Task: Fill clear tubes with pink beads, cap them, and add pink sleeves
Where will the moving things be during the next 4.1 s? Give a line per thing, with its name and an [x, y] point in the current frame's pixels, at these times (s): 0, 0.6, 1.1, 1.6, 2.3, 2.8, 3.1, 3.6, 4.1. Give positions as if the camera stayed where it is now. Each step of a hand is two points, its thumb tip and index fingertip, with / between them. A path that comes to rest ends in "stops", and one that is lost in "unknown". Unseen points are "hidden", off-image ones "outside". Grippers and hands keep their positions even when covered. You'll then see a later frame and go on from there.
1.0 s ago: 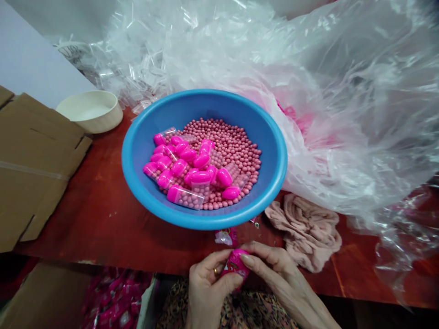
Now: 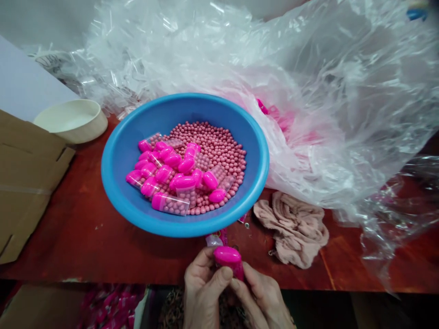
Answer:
clear bead-filled tube with pink cap: [229, 263] [231, 269] [237, 272] [247, 288] [242, 292] [245, 291] [245, 293] [244, 284] [243, 285]
pink printed sleeve: [233, 271] [237, 275] [244, 286] [251, 298] [242, 304] [245, 303] [245, 305] [246, 301] hidden
left hand: [231, 266]/[226, 253] [232, 267]/[223, 252] [237, 269]/[236, 261] [243, 273]/[242, 266] [235, 266]/[239, 263] [241, 264]/[242, 263] [245, 272]/[244, 268] [252, 291]/[238, 258] [247, 290]/[235, 250]
right hand: [234, 284]/[229, 263] [239, 284]/[228, 291] [242, 275]/[240, 269] [250, 272]/[247, 278] [257, 277]/[251, 287] [260, 283]/[256, 277] [260, 279]/[264, 297] [266, 277]/[258, 277] [250, 280]/[239, 280]

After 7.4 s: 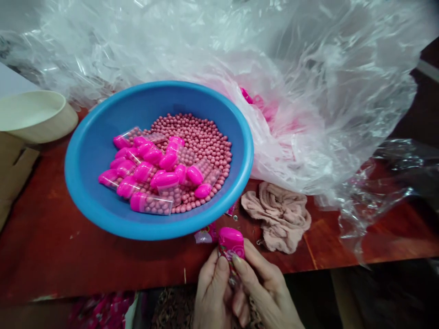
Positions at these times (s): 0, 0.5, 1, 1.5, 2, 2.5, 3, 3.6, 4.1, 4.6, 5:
clear bead-filled tube with pink cap: [232, 249] [228, 252] [241, 267] [245, 275] [260, 246] [258, 249] [253, 242] [253, 233] [245, 227] stops
pink printed sleeve: [232, 258] [230, 259] [240, 286] [238, 285] [220, 261] [235, 226] [236, 223] [232, 226] [209, 233] [227, 253] [244, 275]
left hand: [225, 254]/[233, 243] [228, 261]/[230, 243] [239, 272]/[238, 258] [245, 283]/[247, 280] [217, 262]/[226, 259] [238, 228]/[242, 231] [242, 227]/[243, 230] [240, 229]/[239, 228] [215, 231]/[222, 233] [235, 255]/[235, 248] [255, 273]/[248, 257]

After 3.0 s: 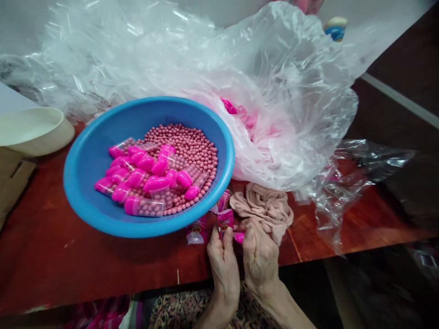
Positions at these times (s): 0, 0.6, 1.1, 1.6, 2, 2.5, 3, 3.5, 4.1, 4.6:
clear bead-filled tube with pink cap: [241, 239] [241, 231] [233, 225] stops
pink printed sleeve: [225, 222] [220, 225] [199, 232] [214, 248] [230, 267] [217, 259] [217, 262] [211, 254] [215, 257] [206, 256]
left hand: [230, 225]/[232, 229] [228, 226]/[228, 226] [204, 229]/[212, 231] [221, 248]/[222, 244] [240, 264]/[234, 251] [225, 252]/[219, 250] [221, 252]/[218, 252] [206, 242]/[209, 238] [208, 243]/[211, 232] [197, 241]/[202, 240]
right hand: [251, 228]/[238, 236] [251, 217]/[239, 227] [257, 216]/[254, 207] [266, 221]/[260, 207] [236, 247]/[233, 253] [222, 268]/[221, 258] [226, 259]/[220, 263] [227, 268]/[227, 272] [238, 271]/[226, 263] [239, 232]/[240, 221]

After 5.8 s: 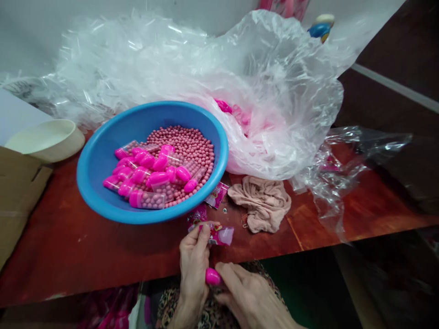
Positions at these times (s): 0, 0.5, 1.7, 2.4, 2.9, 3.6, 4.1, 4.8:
clear bead-filled tube with pink cap: [219, 279] [254, 253] [242, 255] [241, 257] [237, 254] [228, 253] [224, 242] [224, 248]
pink printed sleeve: [216, 234] [218, 243] [213, 233] [219, 232] [217, 232] [215, 233] [209, 227] [207, 228]
left hand: [210, 225]/[216, 226] [213, 231]/[215, 231] [233, 239]/[230, 227] [231, 244]/[237, 240] [225, 249]/[234, 250] [227, 246]/[239, 247] [221, 241]/[234, 233] [218, 231]/[224, 228]
right hand: [226, 293]/[215, 283] [245, 251]/[239, 251] [235, 259]/[231, 236] [237, 264]/[239, 225] [234, 261]/[235, 224] [226, 270]/[230, 222] [228, 243]/[223, 220] [227, 262]/[221, 242]

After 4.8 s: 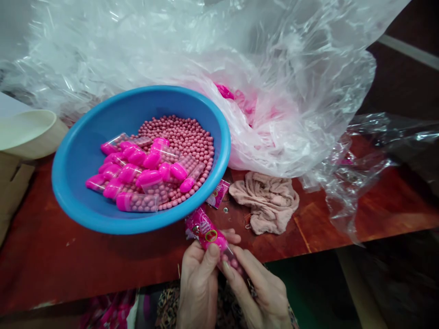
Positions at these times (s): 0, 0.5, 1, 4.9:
clear bead-filled tube with pink cap: [226, 255] [226, 259] [229, 260] [215, 276]
pink printed sleeve: [206, 233] [204, 235] [218, 235] [197, 269]
left hand: [218, 237]/[226, 233] [217, 246]/[229, 238] [224, 248]/[240, 243] [170, 236]/[211, 233]
right hand: [229, 271]/[223, 248] [224, 272]/[220, 253] [233, 268]/[221, 261] [225, 289]/[216, 270]

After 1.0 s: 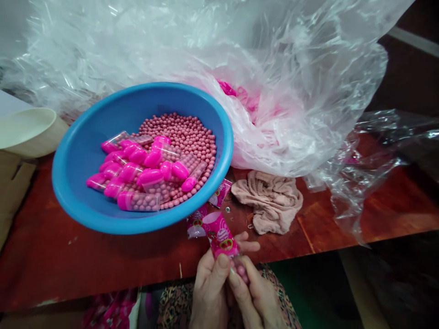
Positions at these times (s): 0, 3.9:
clear bead-filled tube with pink cap: [232, 260] [217, 277]
pink printed sleeve: [220, 236] [199, 269]
left hand: [227, 248]/[243, 244] [171, 237]/[214, 234]
right hand: [235, 269]/[223, 261] [227, 290]/[218, 270]

